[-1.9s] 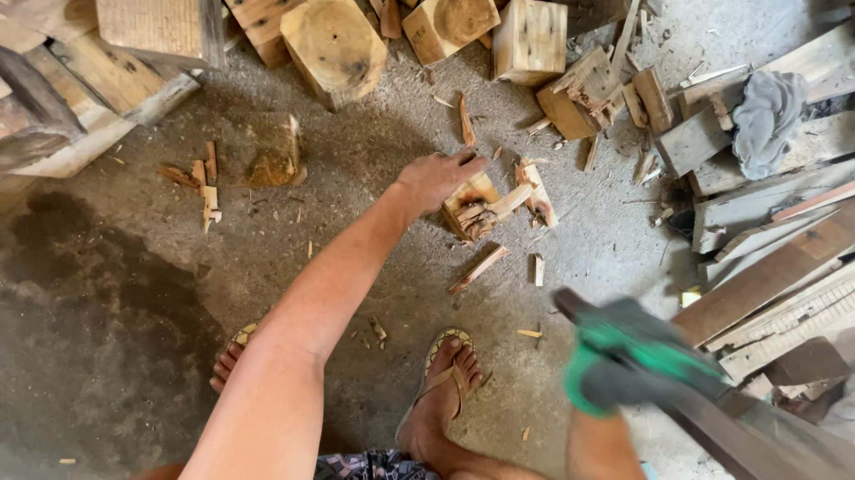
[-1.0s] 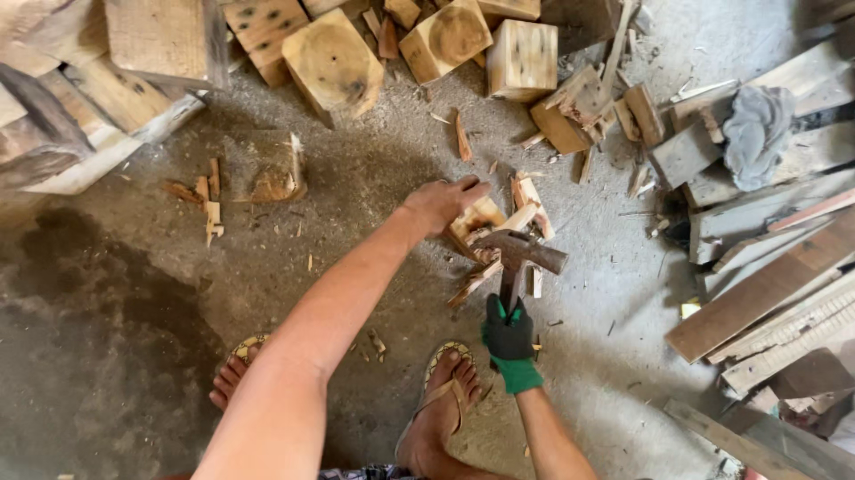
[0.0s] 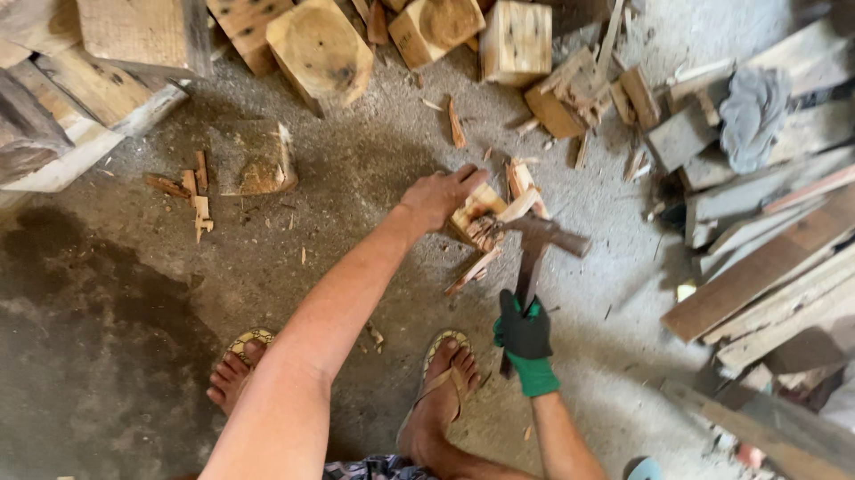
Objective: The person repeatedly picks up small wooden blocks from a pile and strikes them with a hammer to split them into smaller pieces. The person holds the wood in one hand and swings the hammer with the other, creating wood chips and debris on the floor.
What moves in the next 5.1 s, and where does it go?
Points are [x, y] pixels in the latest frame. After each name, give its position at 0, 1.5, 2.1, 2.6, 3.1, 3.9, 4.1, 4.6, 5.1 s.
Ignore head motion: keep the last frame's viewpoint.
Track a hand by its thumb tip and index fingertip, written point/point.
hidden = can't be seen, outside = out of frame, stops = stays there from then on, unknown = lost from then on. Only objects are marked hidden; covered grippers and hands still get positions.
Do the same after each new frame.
claw hammer: [529, 269] [525, 273] [576, 307] [505, 317] [508, 304] [568, 274] [635, 363] [685, 371] [697, 351]
splintered wooden block with nails: [478, 215] [480, 228] [450, 223] [440, 211] [436, 208] [447, 211] stops
left hand: [440, 201]/[485, 167] [439, 207]/[495, 182] [426, 249]/[433, 185] [418, 240]/[422, 177] [442, 233]/[403, 180] [463, 238]/[421, 195] stops
right hand: [502, 294]/[506, 305] [504, 297]/[509, 305] [538, 323]/[558, 312] [487, 332]/[492, 321] [494, 325]/[494, 316] [527, 289]/[533, 281] [536, 312]/[543, 305] [601, 325]/[601, 319] [597, 323]/[606, 317]

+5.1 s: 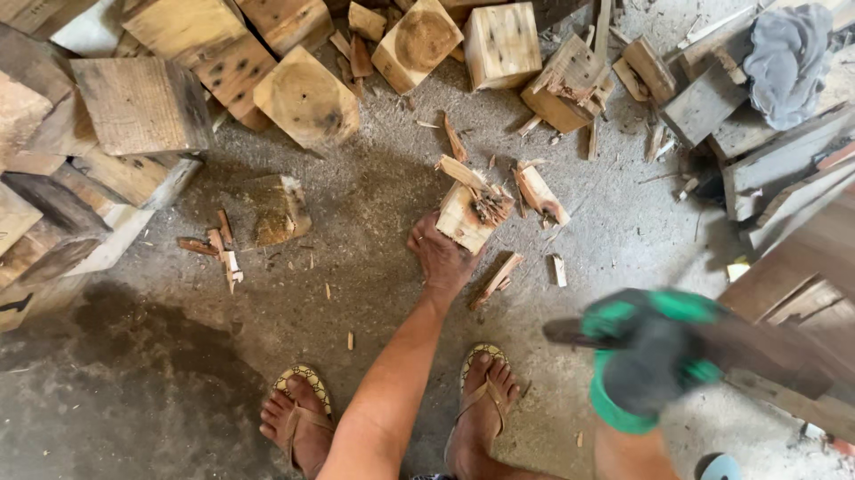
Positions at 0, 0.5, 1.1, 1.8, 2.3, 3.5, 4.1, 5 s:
claw hammer: [741, 347] [634, 262] [611, 264] [762, 417] [773, 364] [751, 354] [767, 345] [542, 261]
splintered wooden block with nails: [468, 217] [472, 214] [475, 212] [478, 211] [478, 210] [481, 208] stops
left hand: [486, 241]/[439, 206] [487, 240]/[439, 203] [482, 238]/[443, 202] [487, 244]/[443, 199] [484, 242]/[442, 194] [482, 242]/[446, 189] [487, 240]/[451, 188] [482, 247]/[455, 194]
right hand: [626, 325]/[636, 317] [575, 291]/[578, 289] [563, 299]/[569, 296] [648, 335]/[651, 335] [653, 325]/[641, 312] [612, 317]/[603, 313] [654, 342]/[664, 334] [528, 283]/[546, 280]

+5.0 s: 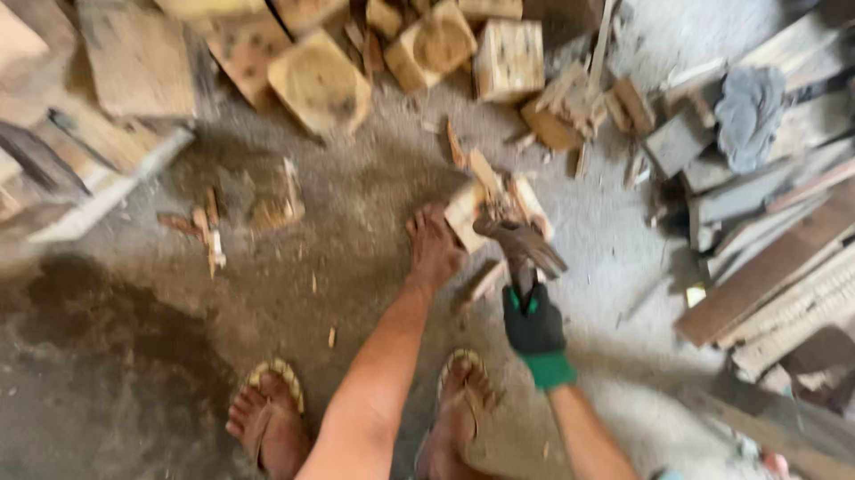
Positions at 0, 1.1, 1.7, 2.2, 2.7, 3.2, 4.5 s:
claw hammer: [522, 273] [574, 298] [523, 253] [548, 281] [661, 282] [529, 259] [549, 303]
splintered wooden block with nails: [472, 216] [464, 240] [483, 247] [484, 247] [490, 243] [490, 246] [447, 238]
left hand: [465, 255]/[445, 200] [459, 283]/[429, 199] [489, 270]/[462, 206] [492, 271]/[464, 210] [493, 276]/[474, 207] [492, 273]/[477, 205] [447, 267]/[452, 193]
right hand: [508, 294]/[525, 292] [544, 312]/[551, 295] [505, 285]/[516, 276] [523, 286]/[532, 287] [611, 303]/[622, 287] [522, 293]/[535, 291] [527, 332]/[537, 317]

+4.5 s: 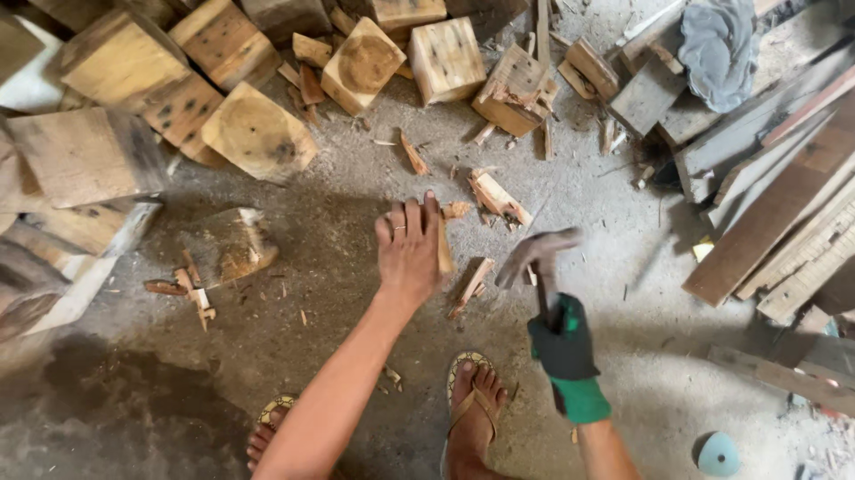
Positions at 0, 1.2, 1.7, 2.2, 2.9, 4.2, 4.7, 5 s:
claw hammer: [546, 287] [522, 244] [781, 359] [665, 227] [630, 295] [461, 239] [485, 267] [503, 257]
splintered wooden block with nails: [430, 243] [451, 230] [449, 229] [446, 231] [424, 241] [394, 237] stops
left hand: [438, 272]/[424, 198] [464, 248]/[451, 193] [454, 264]/[439, 191] [455, 266]/[442, 197] [440, 277]/[414, 205] [416, 267]/[367, 211] [420, 269]/[357, 212] [418, 257]/[355, 210]
right hand: [529, 321]/[538, 303] [527, 260]/[539, 246] [625, 321]/[624, 292] [607, 265]/[615, 268] [563, 299]/[567, 307] [462, 264]/[475, 254] [460, 274]/[474, 273] [487, 276]/[497, 278]

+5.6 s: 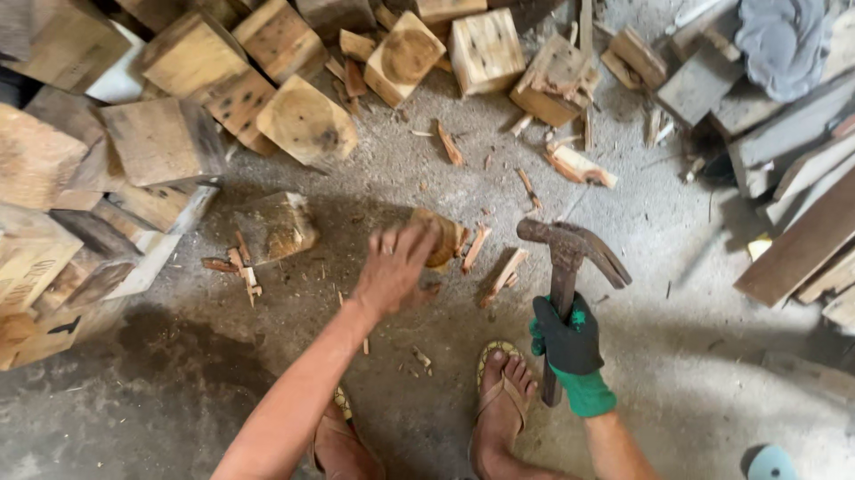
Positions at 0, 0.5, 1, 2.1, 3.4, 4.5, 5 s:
claw hammer: [562, 283] [667, 342] [721, 304] [563, 259] [577, 282] [504, 290] [505, 280]
splintered wooden block with nails: [434, 237] [440, 228] [441, 225] [437, 201] [446, 251] [400, 251] [389, 226]
left hand: [433, 294]/[433, 226] [433, 266]/[422, 198] [437, 262]/[421, 196] [443, 249]/[403, 187] [434, 296]/[432, 215] [414, 291]/[380, 218] [408, 260]/[368, 217]
right hand: [538, 303]/[546, 305] [568, 318]/[571, 307] [603, 285]/[594, 299] [549, 278]/[560, 284] [553, 300]/[562, 297] [488, 304]/[499, 307] [496, 306]/[504, 304]

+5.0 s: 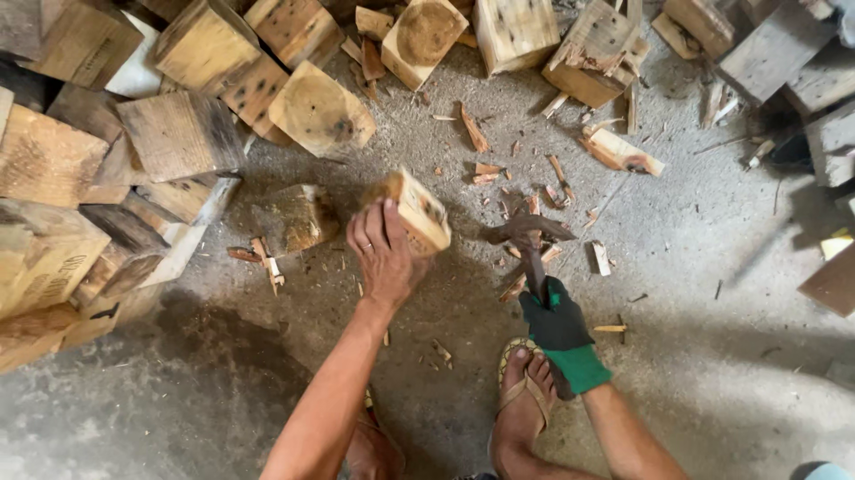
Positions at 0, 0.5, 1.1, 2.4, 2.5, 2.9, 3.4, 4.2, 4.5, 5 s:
claw hammer: [534, 269] [533, 266] [509, 231] [566, 268] [593, 261] [549, 239] [537, 250] [631, 166] [535, 207] [521, 214]
splintered wooden block with nails: [412, 213] [431, 210] [429, 215] [443, 212] [445, 212] [449, 212] [452, 214] [461, 210] stops
left hand: [433, 247]/[389, 205] [440, 244]/[426, 175] [437, 245]/[418, 172] [458, 234]/[409, 200] [460, 235]/[410, 200] [459, 242]/[413, 204] [459, 242]/[416, 204] [472, 241]/[422, 203] stops
right hand: [525, 297]/[533, 295] [523, 293]/[534, 282] [505, 253]/[521, 229] [549, 285]/[550, 282] [571, 292]/[571, 273] [526, 264]/[532, 258] [520, 273]/[535, 270] [587, 219]/[593, 200] [524, 234]/[539, 227] [514, 240]/[521, 237]

